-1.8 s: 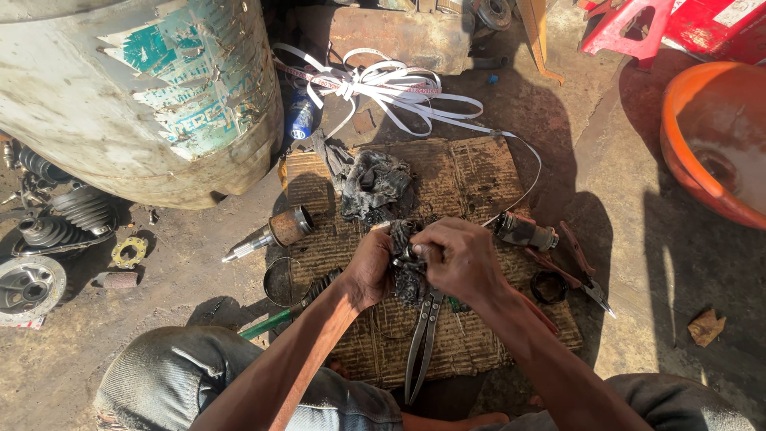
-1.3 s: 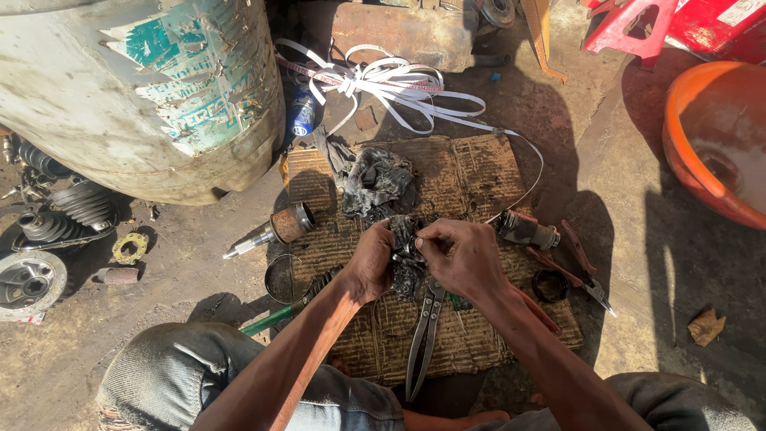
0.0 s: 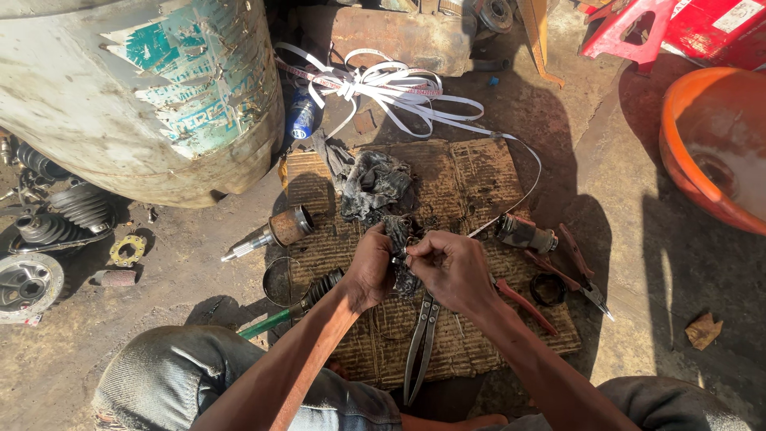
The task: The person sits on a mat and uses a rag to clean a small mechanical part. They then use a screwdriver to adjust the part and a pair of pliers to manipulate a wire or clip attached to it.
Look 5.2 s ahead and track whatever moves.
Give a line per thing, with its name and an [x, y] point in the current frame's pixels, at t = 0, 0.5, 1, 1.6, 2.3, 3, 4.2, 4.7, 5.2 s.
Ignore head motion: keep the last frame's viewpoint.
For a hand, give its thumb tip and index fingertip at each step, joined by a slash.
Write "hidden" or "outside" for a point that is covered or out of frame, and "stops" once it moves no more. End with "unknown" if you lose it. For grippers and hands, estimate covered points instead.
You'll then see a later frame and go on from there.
dark greasy patterned rag: [402, 259] [406, 269] [408, 279] [404, 264] [420, 262] [403, 237] [450, 289] [406, 251] [438, 281]
small metal tripod joint: [402, 254] [403, 256] [401, 253] [402, 254] [412, 242] [419, 246] [443, 279] [410, 232] [435, 259]
left hand: [394, 248]/[391, 219] [399, 248]/[408, 242] [399, 244]/[404, 245] [398, 246]/[407, 241] [400, 246]/[414, 238] [405, 242]/[415, 239] [422, 274]/[431, 252] [400, 236]/[419, 231] [426, 255]/[445, 250]
right hand: [410, 257]/[411, 255] [414, 260]/[415, 262] [429, 265]/[418, 266] [411, 256]/[412, 247] [439, 229]/[438, 219] [428, 237]/[425, 229] [475, 207]/[467, 196] [432, 231]/[426, 225] [480, 201]/[470, 193]

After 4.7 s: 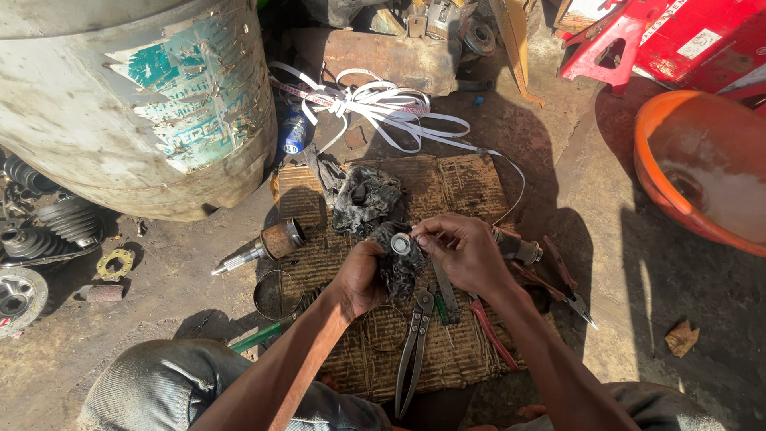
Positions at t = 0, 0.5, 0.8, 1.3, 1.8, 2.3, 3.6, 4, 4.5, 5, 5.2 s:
dark greasy patterned rag: [397, 263] [428, 292] [410, 248] [399, 252] [415, 252] [378, 242] [395, 245] [381, 249] [404, 259] [405, 283] [402, 264]
small metal tripod joint: [401, 244] [426, 271] [405, 255] [410, 264] [399, 261] [400, 257] [410, 263] [396, 248] [420, 245] [403, 250] [412, 239]
left hand: [391, 248]/[410, 243] [417, 267]/[435, 263] [390, 253]/[405, 243] [396, 256]/[405, 262] [381, 250]/[400, 252] [389, 252]/[398, 257] [392, 237]/[410, 242] [363, 226]/[394, 225] [399, 243]/[402, 243] [388, 243]/[396, 244] [386, 242]/[396, 237]
right hand: [422, 243]/[417, 237] [468, 215]/[458, 207] [474, 226]/[462, 218] [408, 254]/[405, 253] [458, 226]/[449, 223] [400, 280]/[395, 276] [424, 251]/[419, 250] [428, 250]/[421, 242] [433, 243]/[431, 230] [424, 246]/[424, 233] [435, 238]/[432, 226]

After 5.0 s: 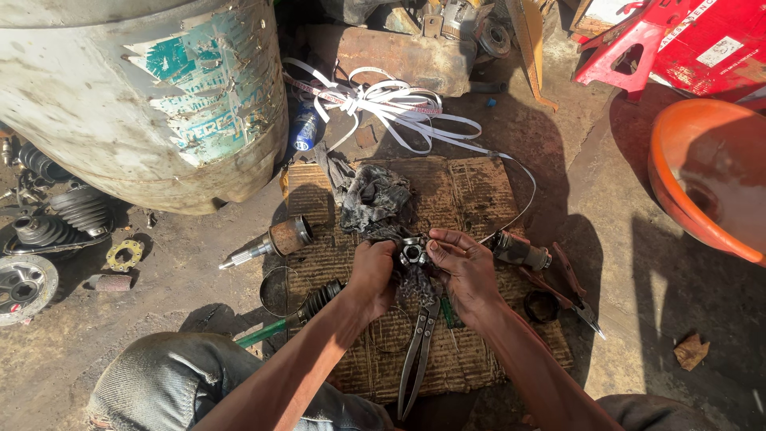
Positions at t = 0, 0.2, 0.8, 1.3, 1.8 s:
dark greasy patterned rag: [414, 285] [411, 265] [416, 258] [414, 246] [418, 257]
small metal tripod joint: [413, 251] [422, 240] [426, 236] [427, 240] [431, 263]
left hand: [398, 244]/[406, 244] [396, 242]/[406, 238] [408, 259]/[408, 249] [395, 252]/[400, 243] [412, 256]/[419, 250]
right hand: [435, 248]/[434, 235] [445, 240]/[443, 228] [442, 244]/[437, 234] [454, 235]/[452, 216] [433, 245]/[435, 240]

